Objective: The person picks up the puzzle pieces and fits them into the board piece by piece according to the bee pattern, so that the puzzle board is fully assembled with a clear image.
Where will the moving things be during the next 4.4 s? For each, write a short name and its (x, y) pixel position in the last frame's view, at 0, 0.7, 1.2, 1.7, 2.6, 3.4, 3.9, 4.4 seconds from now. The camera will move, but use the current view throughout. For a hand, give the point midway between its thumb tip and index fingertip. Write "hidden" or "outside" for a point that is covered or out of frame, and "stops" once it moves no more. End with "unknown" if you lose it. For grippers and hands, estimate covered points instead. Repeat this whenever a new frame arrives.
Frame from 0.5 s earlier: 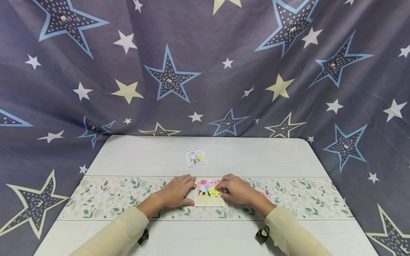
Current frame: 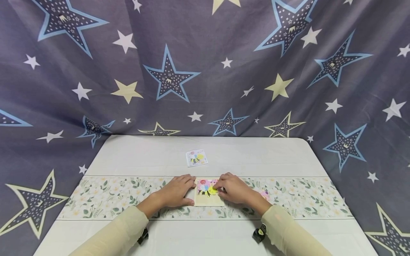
pink corner puzzle piece with heart: hidden hidden hidden hidden (235, 195) (224, 195) (217, 195) (208, 199)
right hand: (211, 190) (212, 190) (218, 187) (228, 190) (231, 194) (220, 194) (212, 194) (203, 196)

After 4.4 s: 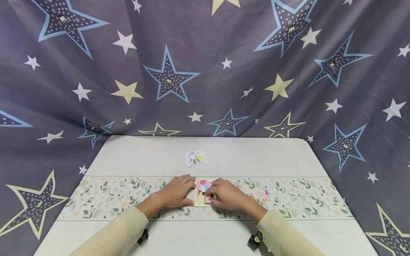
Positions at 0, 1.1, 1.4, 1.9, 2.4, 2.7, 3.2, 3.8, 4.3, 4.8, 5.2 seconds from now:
pink corner puzzle piece with heart: (208, 199) (199, 200) stops
pink puzzle piece with bee stripes: (250, 195) (250, 195) (250, 195) (250, 195) (250, 195) (250, 195) (250, 195) (250, 196) (248, 198) (245, 197) (240, 198)
right hand: (203, 197) (195, 199) (196, 200) (204, 194) (221, 188) (232, 185) (243, 191) (245, 194) (245, 196) (241, 196) (236, 196)

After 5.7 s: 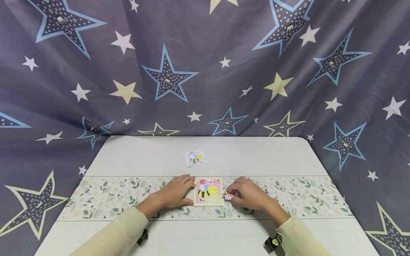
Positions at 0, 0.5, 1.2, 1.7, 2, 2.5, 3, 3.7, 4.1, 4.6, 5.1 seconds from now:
pink puzzle piece with bee stripes: (228, 196) (219, 198) (209, 200) stops
right hand: (225, 194) (215, 196) (205, 198) (204, 198) (204, 198) (204, 199) (204, 198) (205, 198) (210, 195) (223, 185) (237, 177)

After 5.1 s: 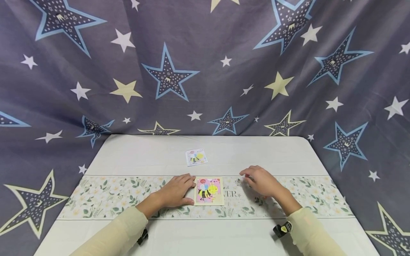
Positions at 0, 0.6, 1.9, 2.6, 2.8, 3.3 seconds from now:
pink corner puzzle piece with yellow patch: hidden hidden (254, 192) (233, 193) (228, 196) hidden
right hand: (237, 176) (257, 185) (248, 192) (228, 193) (222, 194) unknown

